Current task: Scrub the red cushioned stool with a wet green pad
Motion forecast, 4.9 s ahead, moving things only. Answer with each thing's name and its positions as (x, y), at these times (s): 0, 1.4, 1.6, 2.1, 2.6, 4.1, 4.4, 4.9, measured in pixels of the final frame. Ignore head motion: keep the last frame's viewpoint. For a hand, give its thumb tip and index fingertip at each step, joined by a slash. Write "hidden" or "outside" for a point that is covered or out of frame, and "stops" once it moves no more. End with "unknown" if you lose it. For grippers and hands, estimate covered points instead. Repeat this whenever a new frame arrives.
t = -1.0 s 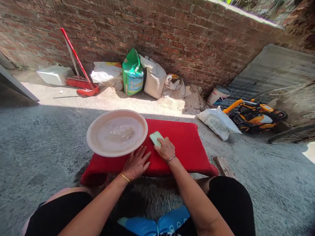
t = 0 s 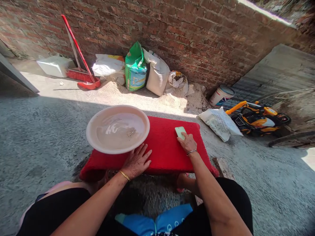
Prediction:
pale green scrubbing pad: (181, 133) (209, 143) (214, 146) (186, 147) (186, 149) (188, 167) (199, 168) (172, 158)
right hand: (178, 138)/(182, 133) (207, 147)/(208, 146) (211, 149)/(213, 147) (185, 154)/(186, 147) (186, 157)/(188, 149) (187, 176)/(190, 167) (196, 177)/(198, 169) (170, 166)/(173, 159)

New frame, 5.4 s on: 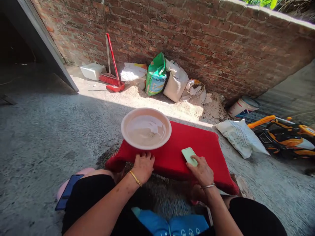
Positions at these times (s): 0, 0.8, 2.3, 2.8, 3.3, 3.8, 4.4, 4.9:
pale green scrubbing pad: (190, 156) (172, 142) (227, 154) (174, 134) (231, 156) (183, 160) (194, 162) (189, 164)
left hand: (151, 168)/(153, 159) (153, 174)/(151, 170) (158, 165)/(158, 165) stops
right hand: (186, 162)/(189, 157) (168, 147)/(174, 144) (219, 155)/(225, 156) (174, 140)/(177, 135) (224, 159)/(229, 159) (181, 167)/(184, 161) (189, 167)/(194, 163) (186, 171)/(190, 164)

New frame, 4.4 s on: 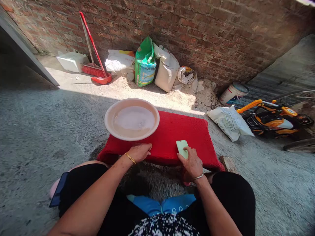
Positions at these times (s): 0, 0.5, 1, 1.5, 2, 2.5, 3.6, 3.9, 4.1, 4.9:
pale green scrubbing pad: (183, 149) (178, 151) (157, 154) (151, 154) (149, 154) (174, 155) (161, 154) (161, 154) (161, 153) (182, 153)
left hand: (150, 154)/(149, 153) (150, 154)/(149, 153) (145, 153)/(146, 153) (137, 148)/(140, 150) (133, 147)/(135, 147) (133, 147)/(136, 146) (143, 153)/(143, 153) (145, 152)/(143, 153) (143, 153)/(144, 153) (141, 154)/(140, 153)
right hand: (178, 154)/(183, 149) (175, 158)/(180, 151) (155, 163)/(160, 154) (149, 164)/(155, 154) (147, 164)/(153, 154) (169, 162)/(175, 154) (158, 162)/(162, 153) (157, 162)/(163, 153) (157, 162)/(163, 153) (175, 158)/(182, 152)

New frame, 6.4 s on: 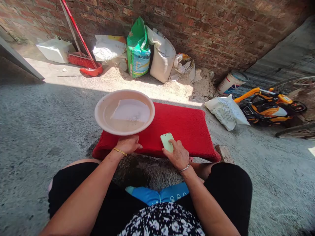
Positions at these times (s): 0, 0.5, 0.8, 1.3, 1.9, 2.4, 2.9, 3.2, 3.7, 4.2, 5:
pale green scrubbing pad: (167, 142) (173, 142) (195, 143) (200, 143) (213, 145) (219, 147) (221, 148) (225, 149) (168, 152) (215, 153) (170, 134)
right hand: (166, 149)/(171, 141) (171, 148)/(177, 142) (189, 147)/(195, 143) (194, 147)/(200, 143) (206, 147)/(212, 146) (212, 148)/(218, 148) (215, 149)/(221, 150) (218, 149)/(226, 150) (167, 159)/(173, 154) (206, 153)/(214, 155) (169, 140)/(171, 134)

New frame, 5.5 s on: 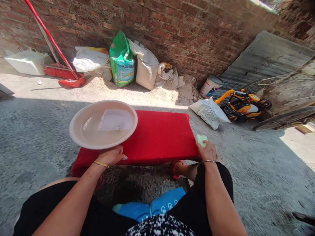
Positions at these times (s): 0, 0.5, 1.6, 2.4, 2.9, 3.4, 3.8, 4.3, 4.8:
pale green scrubbing pad: (201, 140) (199, 139) (138, 136) (146, 133) (157, 133) (156, 132) (166, 130) (177, 127) (189, 127)
left hand: (125, 157)/(119, 157) (124, 157)/(118, 156) (125, 159)/(124, 154) (126, 160)/(124, 155) (126, 160)/(123, 156) (124, 159)/(121, 157) (137, 152)/(137, 152) (141, 155)/(144, 144) (142, 157)/(144, 145)
right hand: (196, 142)/(202, 141) (194, 142)/(198, 139) (136, 139)/(138, 135) (144, 133)/(145, 125) (154, 132)/(156, 128) (153, 139)/(156, 132) (165, 137)/(167, 131) (175, 132)/(178, 127) (186, 131)/(189, 127)

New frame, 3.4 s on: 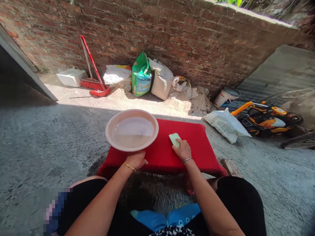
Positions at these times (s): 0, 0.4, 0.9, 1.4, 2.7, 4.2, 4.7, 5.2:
pale green scrubbing pad: (175, 140) (185, 139) (195, 137) (208, 137) (202, 135) (204, 124) (164, 125) (166, 127)
left hand: (146, 162)/(143, 161) (159, 157)/(158, 157) (161, 162)/(163, 151) (162, 163)/(163, 152) (164, 170)/(165, 153) (164, 170)/(164, 153) unknown
right hand: (172, 146)/(174, 140) (183, 146)/(185, 140) (194, 142)/(196, 137) (205, 141)/(208, 138) (197, 137)/(202, 136) (203, 128)/(206, 126) (163, 128)/(166, 125) (164, 131)/(167, 127)

